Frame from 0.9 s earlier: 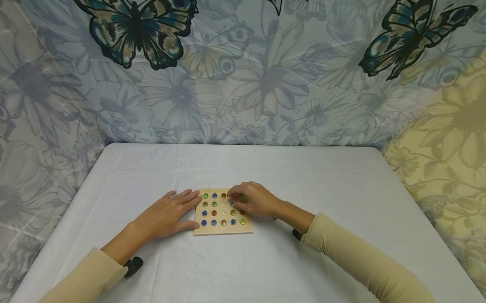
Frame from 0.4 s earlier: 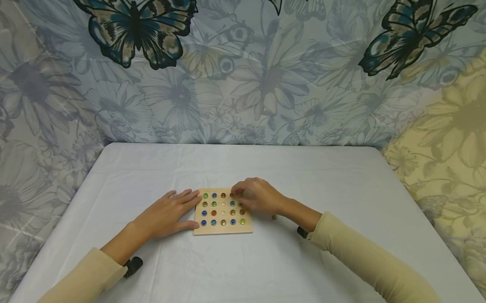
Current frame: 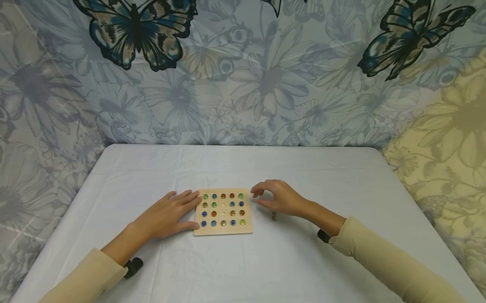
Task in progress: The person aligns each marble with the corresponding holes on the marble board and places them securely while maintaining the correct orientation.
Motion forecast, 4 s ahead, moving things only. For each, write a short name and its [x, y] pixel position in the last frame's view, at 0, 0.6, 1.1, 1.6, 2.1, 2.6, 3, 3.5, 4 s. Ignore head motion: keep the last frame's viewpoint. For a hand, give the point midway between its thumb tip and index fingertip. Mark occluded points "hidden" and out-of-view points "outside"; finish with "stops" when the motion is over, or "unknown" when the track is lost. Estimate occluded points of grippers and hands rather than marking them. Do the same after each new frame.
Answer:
clear amber glass marble: hidden [274, 213] [274, 213] [273, 213] [269, 210] [254, 207] [238, 209] [226, 212] [224, 212]
right hand: [260, 199] [278, 207] [279, 211] [279, 211] [273, 207] [259, 204] [242, 207] [229, 209] [227, 210]

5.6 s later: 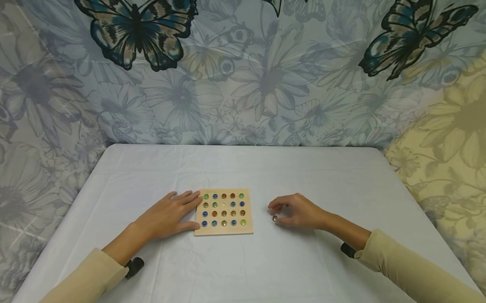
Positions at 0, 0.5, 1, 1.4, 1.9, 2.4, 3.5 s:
clear amber glass marble: [275, 218] [275, 218] [274, 218] [271, 216] [261, 211] [249, 207] hidden
right hand: [278, 216] [280, 219] [279, 218] [277, 215] [266, 209] [253, 204] unknown

